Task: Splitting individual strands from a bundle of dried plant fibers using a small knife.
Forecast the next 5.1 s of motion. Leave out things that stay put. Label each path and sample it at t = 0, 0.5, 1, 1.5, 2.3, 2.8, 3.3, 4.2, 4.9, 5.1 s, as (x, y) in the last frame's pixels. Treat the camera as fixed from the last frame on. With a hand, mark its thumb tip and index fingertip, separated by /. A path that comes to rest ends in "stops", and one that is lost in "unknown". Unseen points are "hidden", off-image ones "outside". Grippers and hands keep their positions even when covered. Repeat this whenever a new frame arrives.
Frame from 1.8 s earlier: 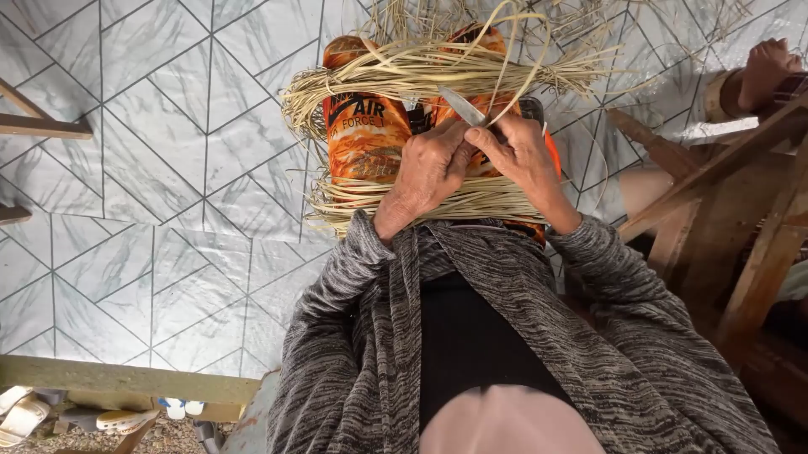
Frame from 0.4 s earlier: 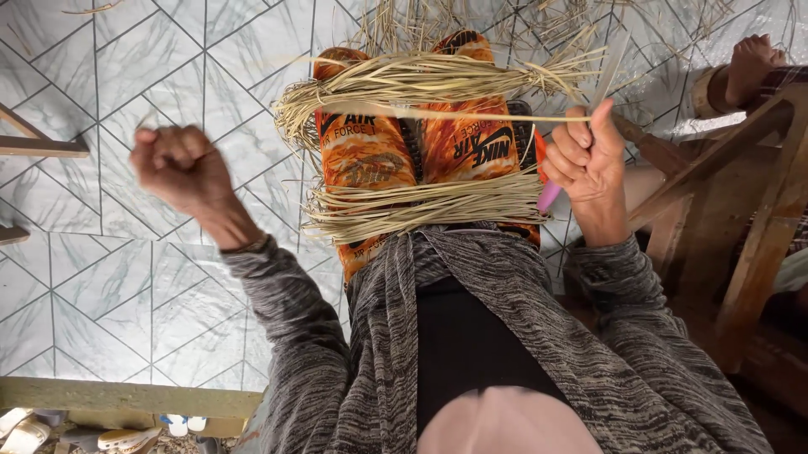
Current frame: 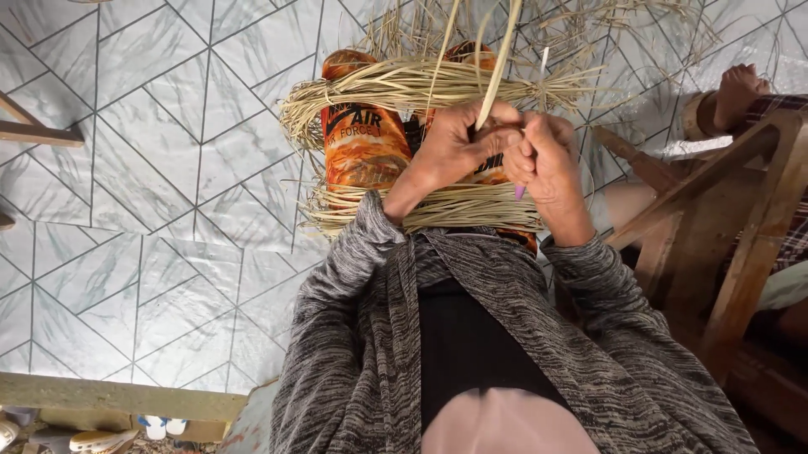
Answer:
small knife with purple handle: (533, 124) (561, 115) (600, 109) (535, 89) (558, 99) (637, 127) (789, 227) (472, 125) (426, 149) (419, 154)
single dried fiber strand: (495, 83) (476, 77) (446, 69) (447, 47) (474, 44) (492, 63) (514, 8) (446, 59) (399, 98) (384, 97)
left hand: (511, 137)/(523, 116) (464, 114)/(467, 122) (347, 37)/(343, 52) (477, 92)/(482, 64) (447, 51)/(445, 59) (384, 12)/(381, 10) outside/(334, 3) (435, 122)/(437, 126) (423, 150)/(428, 153) (420, 146)/(421, 144)
right hand: (544, 114)/(533, 154) (569, 117)/(552, 148) (619, 105)/(592, 138) (527, 88)/(524, 115) (562, 100)/(550, 133) (662, 125)/(626, 156) (748, 177)/(745, 192) (471, 120)/(470, 144) (418, 136)/(428, 163) (410, 140)/(422, 168)

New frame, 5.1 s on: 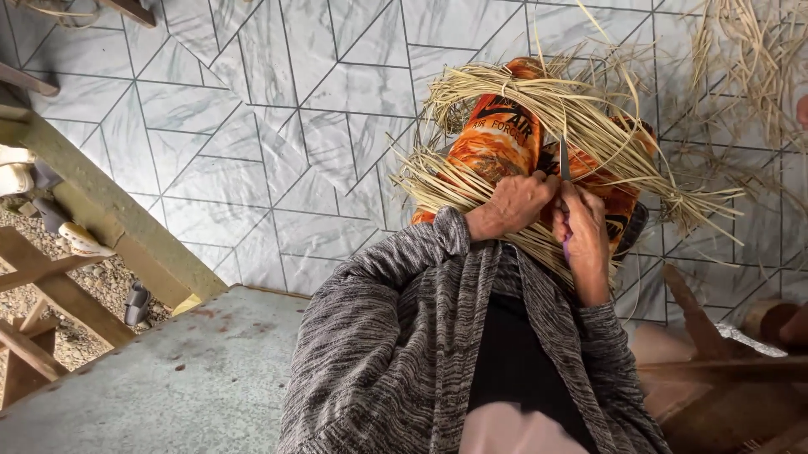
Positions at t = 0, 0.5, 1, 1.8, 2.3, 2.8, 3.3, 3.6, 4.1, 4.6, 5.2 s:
small knife with purple handle: (566, 189) (564, 188) (593, 216) outside (598, 190) (598, 175) (588, 217) (608, 253) (710, 248) (587, 246) (652, 263)
single dried fiber strand: (555, 129) (556, 128) (589, 145) outside (624, 144) (623, 160) (630, 196) (634, 226) (617, 234) (628, 221) (584, 231)
left hand: (543, 187)/(544, 186) (537, 191)/(543, 196) (552, 179)/(548, 187) (540, 134)/(549, 144) (564, 165)/(569, 166) (572, 178)/(575, 186) (587, 209)/(578, 226) (568, 243)/(557, 260) (522, 222)/(513, 237) (574, 240)/(570, 256) (465, 186)/(453, 183)
right hand: (566, 174)/(559, 202) (565, 175)/(560, 203) (584, 187)/(577, 198) outside (594, 188)/(590, 202) (597, 181)/(584, 202) (591, 212)/(576, 239) (615, 249)/(601, 277) (696, 249)/(681, 270) (590, 244)/(579, 273) (675, 260)/(640, 283)

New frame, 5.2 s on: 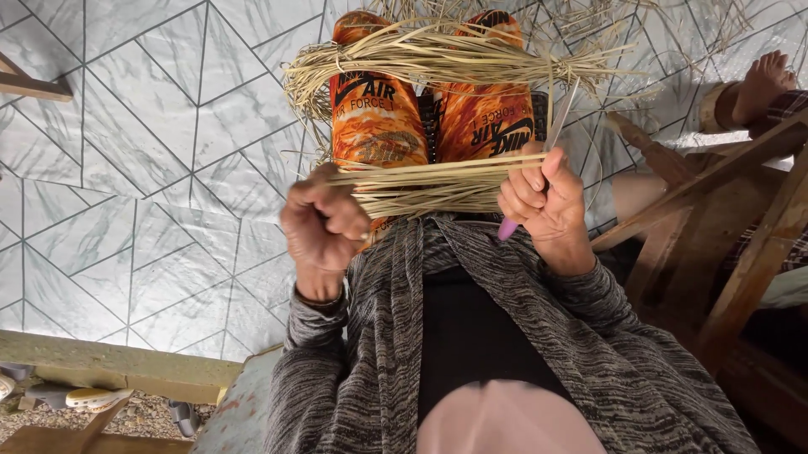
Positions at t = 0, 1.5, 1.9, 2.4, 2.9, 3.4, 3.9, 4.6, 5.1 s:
small knife with purple handle: (543, 159) (529, 145) (547, 134) (618, 117) (560, 100) (522, 115) (587, 110) (711, 129) (432, 120)
single dried fiber strand: (461, 165) (512, 117) (513, 111) (438, 94) (441, 85) (507, 72) (456, 57) (179, 12) (301, 40)
left hand: (321, 187)/(311, 190) (504, 164)/(508, 144) (483, 133)/(475, 146) (309, 83)/(312, 86) (425, 78)/(423, 58) (498, 117)/(498, 125) (402, 77)/(412, 84) (195, 48)/(193, 51) (302, 88)/(320, 90)
right hand: (561, 144)/(543, 184) (532, 136)/(529, 172) (552, 124)/(542, 163) (639, 109)/(610, 144) (551, 96)/(555, 128) (525, 104)/(520, 144) (600, 98)/(582, 140) (751, 107)/(703, 149) (430, 114)/(405, 114)

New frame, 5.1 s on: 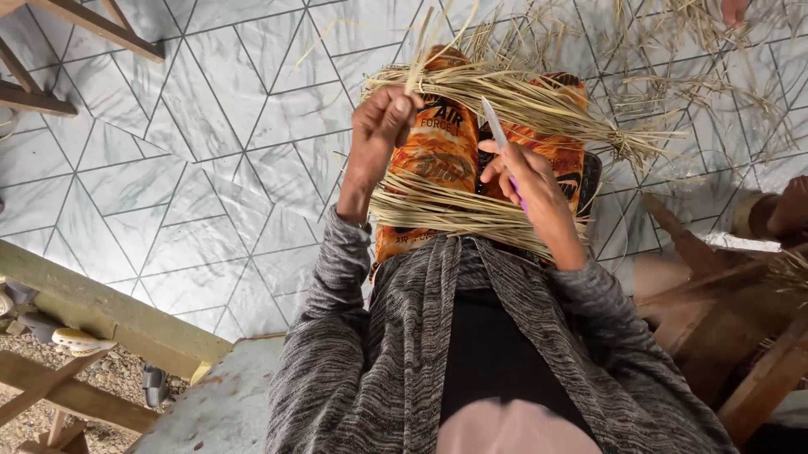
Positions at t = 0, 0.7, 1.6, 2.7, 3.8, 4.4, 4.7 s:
small knife with purple handle: (508, 154) (470, 122) (476, 119) (480, 201) (484, 179) (538, 210) (589, 178)
single dried fiber strand: (418, 61) (472, 92) (478, 94) (448, 128) (479, 154) (508, 160) (514, 121)
left hand: (405, 99)/(418, 105) (459, 148)/(465, 149) (456, 148)/(465, 152) (351, 132)/(357, 125) (493, 111)/(509, 65) (489, 153)/(493, 156) (461, 143)/(465, 161)
right hand: (510, 148)/(482, 144) (470, 118)/(467, 139) (476, 117)/(474, 143) (470, 192)/(487, 216) (467, 186)/(492, 199) (533, 186)/(541, 212) (615, 147)/(591, 159)

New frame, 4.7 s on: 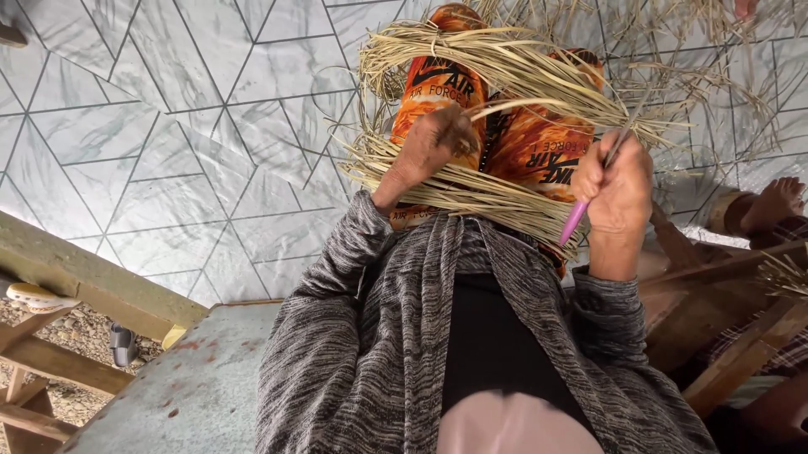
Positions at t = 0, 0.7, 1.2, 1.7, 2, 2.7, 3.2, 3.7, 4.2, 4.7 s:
small knife with purple handle: (601, 172) (511, 150) (514, 155) (622, 153) (624, 152) (582, 132) (597, 133) (596, 138) (619, 147) (580, 149)
single dried fiber strand: (530, 103) (581, 141) (584, 156) (551, 155) (548, 129) (552, 123) (539, 111) (544, 118) (522, 135) (543, 129)
left hand: (472, 122)/(473, 142) (502, 149)/(499, 172) (507, 159)/(503, 180) (492, 162)/(489, 183) (493, 150)/(490, 170) (539, 137)/(536, 138) (517, 123)/(514, 129) (525, 123)/(514, 130) (435, 86)/(433, 93) (520, 152)/(521, 157)
right hand: (632, 141)/(605, 152) (517, 146)/(509, 176) (522, 160)/(515, 170) (643, 110)/(628, 151) (647, 116)/(624, 119) (564, 120)/(567, 129) (579, 118)/(573, 128) (578, 124)/(575, 132) (611, 125)/(604, 136) (565, 126)/(558, 142)

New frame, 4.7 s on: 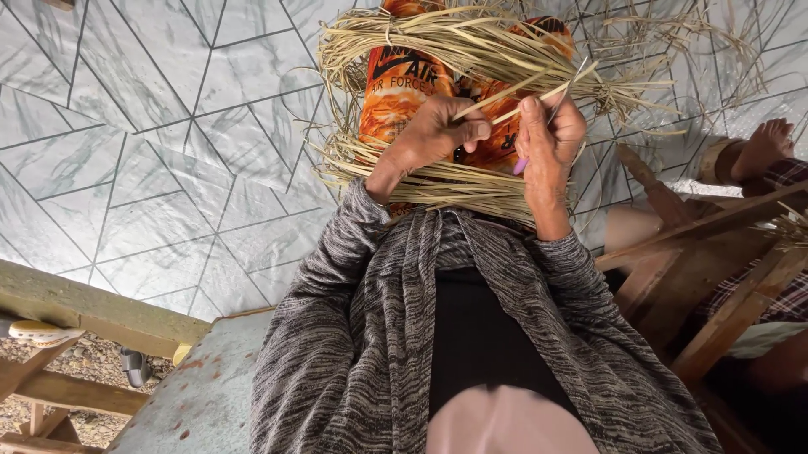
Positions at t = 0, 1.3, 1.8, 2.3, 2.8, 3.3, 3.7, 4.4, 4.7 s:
small knife with purple handle: (550, 119) (550, 117) (572, 110) (623, 111) (604, 133) (550, 96) (539, 125) (639, 155) (671, 205)
single dried fiber strand: (510, 101) (517, 92) (525, 101) (526, 109) (495, 85) (527, 96) (524, 117) (550, 154) (516, 189)
left hand: (489, 129)/(490, 134) (476, 133)/(474, 140) (478, 131)/(475, 136) (466, 131)/(463, 138) (467, 111)/(468, 114) (492, 128)/(494, 130) (488, 137)/(491, 139) (474, 158)/(471, 169) (459, 174)/(478, 175)
right hand: (533, 95)/(527, 114) (525, 103)/(525, 102) (550, 100)/(553, 104) (623, 89)/(628, 91) (604, 89)/(611, 100) (549, 93)/(532, 88) (529, 119)/(526, 111) (649, 135)/(643, 168) (707, 164)/(688, 193)

